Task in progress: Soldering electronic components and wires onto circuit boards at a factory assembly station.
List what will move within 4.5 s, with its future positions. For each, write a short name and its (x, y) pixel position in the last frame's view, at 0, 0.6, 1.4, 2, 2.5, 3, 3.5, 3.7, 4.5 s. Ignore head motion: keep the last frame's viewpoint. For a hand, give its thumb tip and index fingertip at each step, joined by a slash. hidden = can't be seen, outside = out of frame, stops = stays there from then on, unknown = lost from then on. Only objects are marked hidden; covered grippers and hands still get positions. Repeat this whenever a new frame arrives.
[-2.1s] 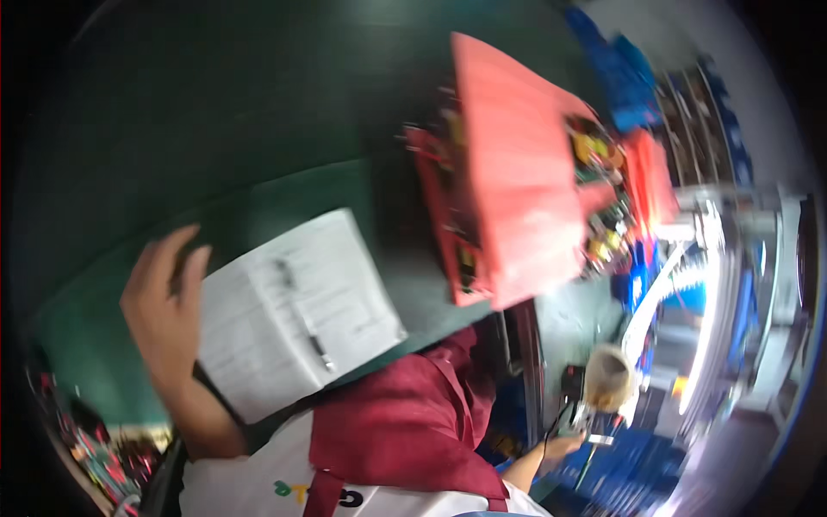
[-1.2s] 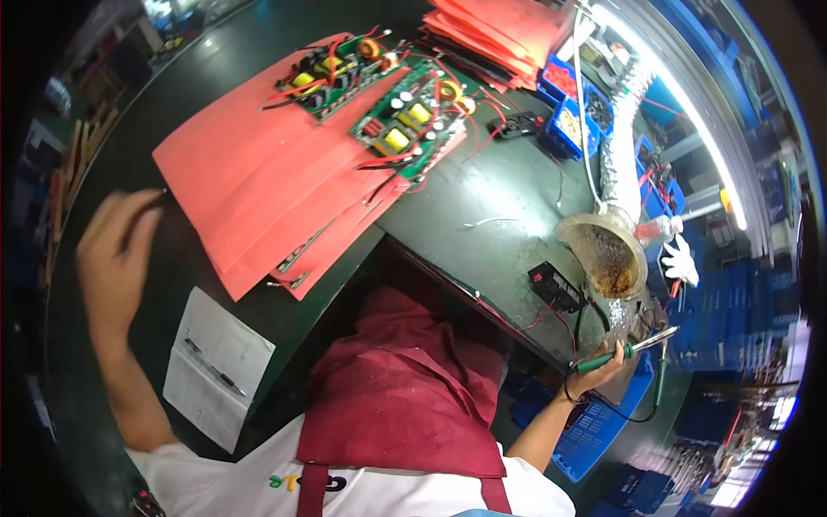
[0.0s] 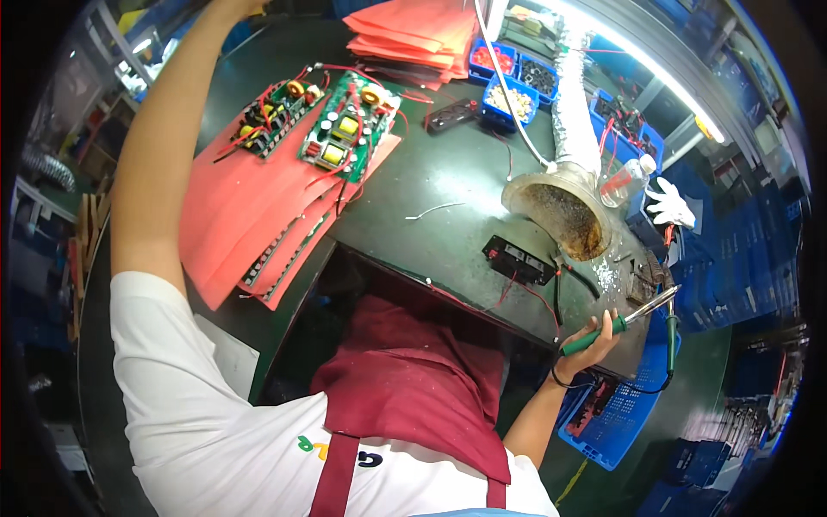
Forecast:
green-handled soldering iron: (618, 324) (610, 308) (624, 357) (570, 398) (522, 315) (510, 284) (505, 286) (505, 288) (514, 304)
green circuit board with yellow transformers: (349, 125) (356, 135) (347, 59) (455, 353) (449, 320) (452, 306) (450, 305) (449, 305) (446, 323)
left hand: outside (369, 138)/(374, 137) outside (442, 333)/(448, 340) (421, 268)/(426, 275) (447, 228)/(451, 203) (452, 260)/(457, 256) (449, 298)/(454, 295) (476, 252)/(470, 253)
right hand: (598, 317)/(609, 310) (589, 303)/(600, 297) (601, 343)/(610, 345) (515, 402)/(546, 398) (474, 322)/(499, 321) (468, 290)/(487, 288) (462, 292)/(480, 289) (463, 293)/(479, 291) (468, 307)/(487, 308)

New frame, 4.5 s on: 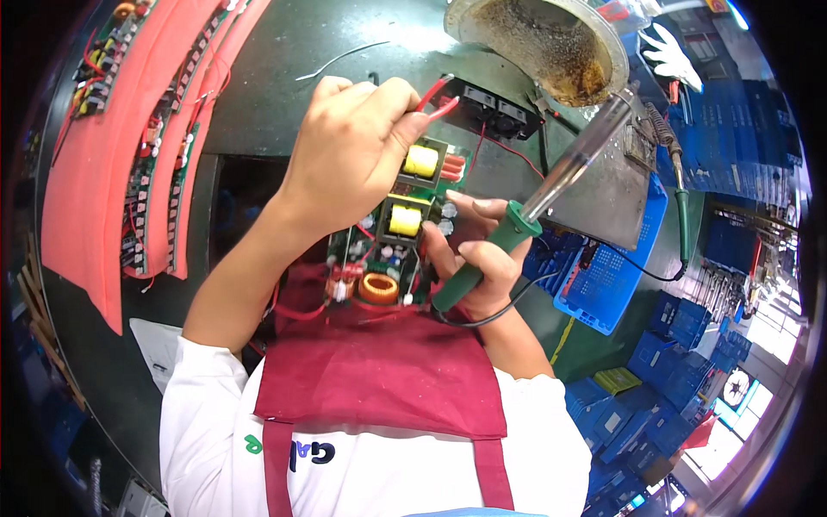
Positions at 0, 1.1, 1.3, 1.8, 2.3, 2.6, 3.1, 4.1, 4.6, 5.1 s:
green-handled soldering iron: (522, 218) (557, 182) (553, 168) (520, 188) (592, 197) (572, 186) (501, 156) (476, 147) stops
green circuit board with yellow transformers: (397, 220) (431, 213) (424, 212) (416, 212) (410, 210) (405, 207) (400, 201) (383, 209) (385, 208) (390, 209)
left hand: (420, 113)/(408, 116) (453, 123)/(443, 132) (444, 128)/(435, 143) (443, 119)/(435, 105) (430, 109)/(418, 104) (426, 105)/(415, 105) (418, 105)/(404, 105) (403, 106)/(392, 103) (404, 106)/(397, 98) unknown
right hand: (424, 226)/(468, 240) (464, 195)/(511, 199) (456, 182)/(504, 186) (447, 204)/(469, 207) (601, 254)/(613, 208) (606, 226)/(595, 186) (513, 182)/(524, 156) (487, 167)/(503, 144) (488, 172)/(504, 149) (491, 175)/(506, 150)

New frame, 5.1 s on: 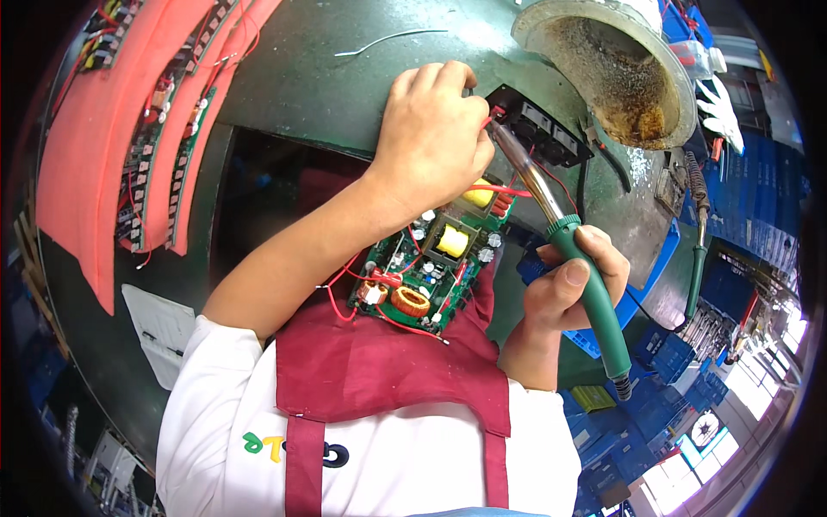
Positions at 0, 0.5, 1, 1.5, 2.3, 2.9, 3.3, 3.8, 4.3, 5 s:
green-handled soldering iron: (562, 227) (632, 234) (629, 165) (623, 153) (627, 154) (623, 157) (702, 266) (654, 179) (633, 156) (624, 140)
green circuit board with yellow transformers: (438, 247) (443, 249) (461, 266) (465, 266) (475, 279) (467, 272) stops
black dual-fan panel with red terminal: (539, 125) (539, 125) (529, 139) (534, 139) (545, 141) (554, 149) (558, 159) stops
right hand: (574, 267)/(586, 227) (628, 278)/(649, 244) (587, 189)/(600, 180) (585, 176)/(597, 165) (589, 175)/(602, 167) (585, 180)/(595, 169) (731, 310)/(715, 255) (712, 164)/(670, 146) (675, 112)/(649, 138) (666, 90)/(648, 133)

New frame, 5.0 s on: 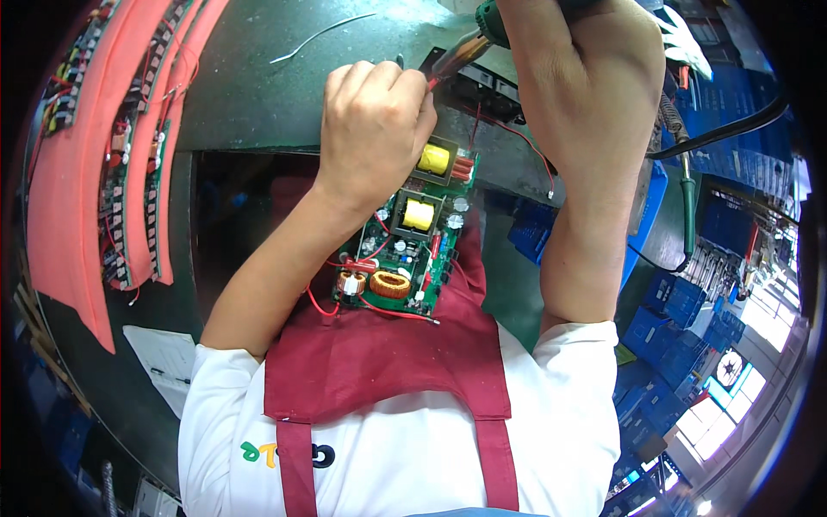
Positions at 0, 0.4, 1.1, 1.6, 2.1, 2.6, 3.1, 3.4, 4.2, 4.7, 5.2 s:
green-handled soldering iron: (495, 22) (494, 21) (491, 21) (568, 45) (556, 70) (525, 65) (522, 65) (522, 65) (508, 65) (576, 242) (618, 199)
green circuit board with yellow transformers: (410, 222) (409, 221) (410, 222) (410, 223) (413, 223) (423, 227) (421, 228) (421, 229) (433, 242) (462, 250) (484, 268)
black dual-fan panel with red terminal: (478, 88) (478, 88) (478, 88) (478, 88) (481, 86) (481, 87) (478, 87) (477, 86) (473, 87) (502, 120) (502, 120)
left hand: (428, 95)/(414, 99) (428, 96)/(414, 99) (428, 96)/(416, 98) (428, 98)/(415, 101) (431, 97)/(418, 101) (431, 99)/(426, 93) (437, 100)/(426, 97) (435, 101)/(428, 95) (445, 112)/(437, 101) (367, 193)/(339, 144) (441, 266)/(430, 213)
right hand: outside/(522, 9) outside outside/(524, 2) (623, 7)/(595, 24) (533, 109)/(535, 88) (498, 103)/(520, 83) (501, 101)/(521, 86) (502, 101)/(520, 87) (511, 109)/(531, 92) (637, 303)/(646, 270) (646, 274)/(653, 231)

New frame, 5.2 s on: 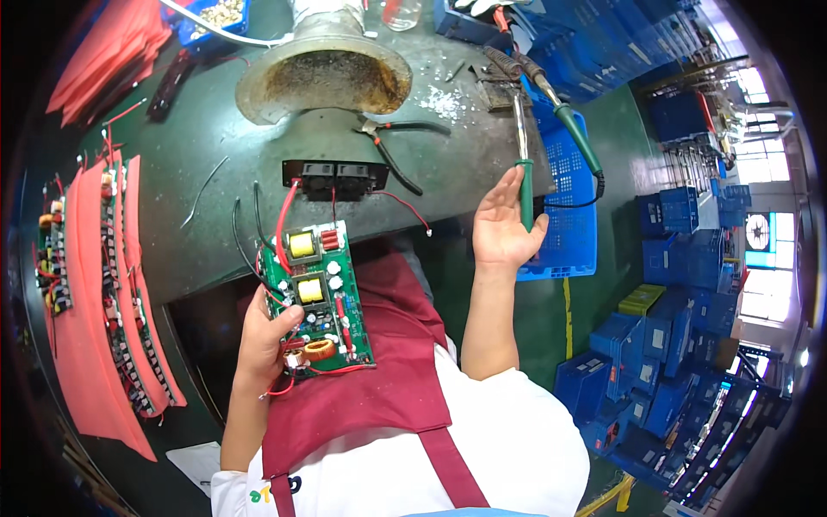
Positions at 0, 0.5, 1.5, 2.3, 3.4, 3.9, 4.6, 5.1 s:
green-handled soldering iron: (525, 160) (531, 89) (531, 89) (531, 89) (531, 89) (531, 89) (531, 89) (549, 105)
green circuit board with yellow transformers: (319, 295) (290, 309) outside outside hidden hidden hidden hidden
black dual-fan panel with red terminal: (171, 85) (171, 85) (171, 85) (192, 7) (389, 69) (373, 73) (374, 79) (372, 81)
left hand: (299, 306)/(295, 274) (286, 319)/(264, 269) outside (150, 274)/(113, 265) (392, 50)/(388, 50) (386, 53)/(384, 47) (392, 67)/(389, 39) (385, 64)/(366, 43)
right hand: (546, 212)/(523, 171) (526, 188)/(483, 165) (232, 198)/(219, 189) (171, 41)/(161, 36) (394, 84)/(383, 94) (455, 91)/(457, 107) (552, 105)/(540, 107) (562, 111)/(545, 100)

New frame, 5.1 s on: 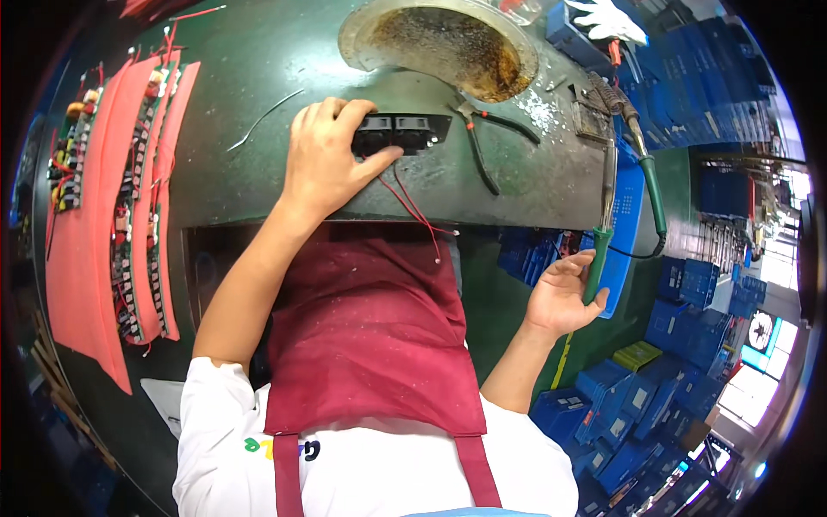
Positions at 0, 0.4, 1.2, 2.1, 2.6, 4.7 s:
green-handled soldering iron: (603, 231) (607, 202) (613, 239) (425, 260) (400, 235) (399, 235)
piece of silver solder wire: (264, 115) (264, 115) (278, 125) (324, 146) (326, 150) (332, 144)
left hand: (393, 150)/(373, 107) (265, 131)/(248, 112) (214, 150)/(204, 147) (244, 179)/(240, 172) stops
right hand: (610, 282)/(598, 258) (620, 222)/(619, 213) (617, 267)/(617, 244) (344, 296)/(359, 268) (308, 262)/(316, 241) (299, 263)/(300, 247)

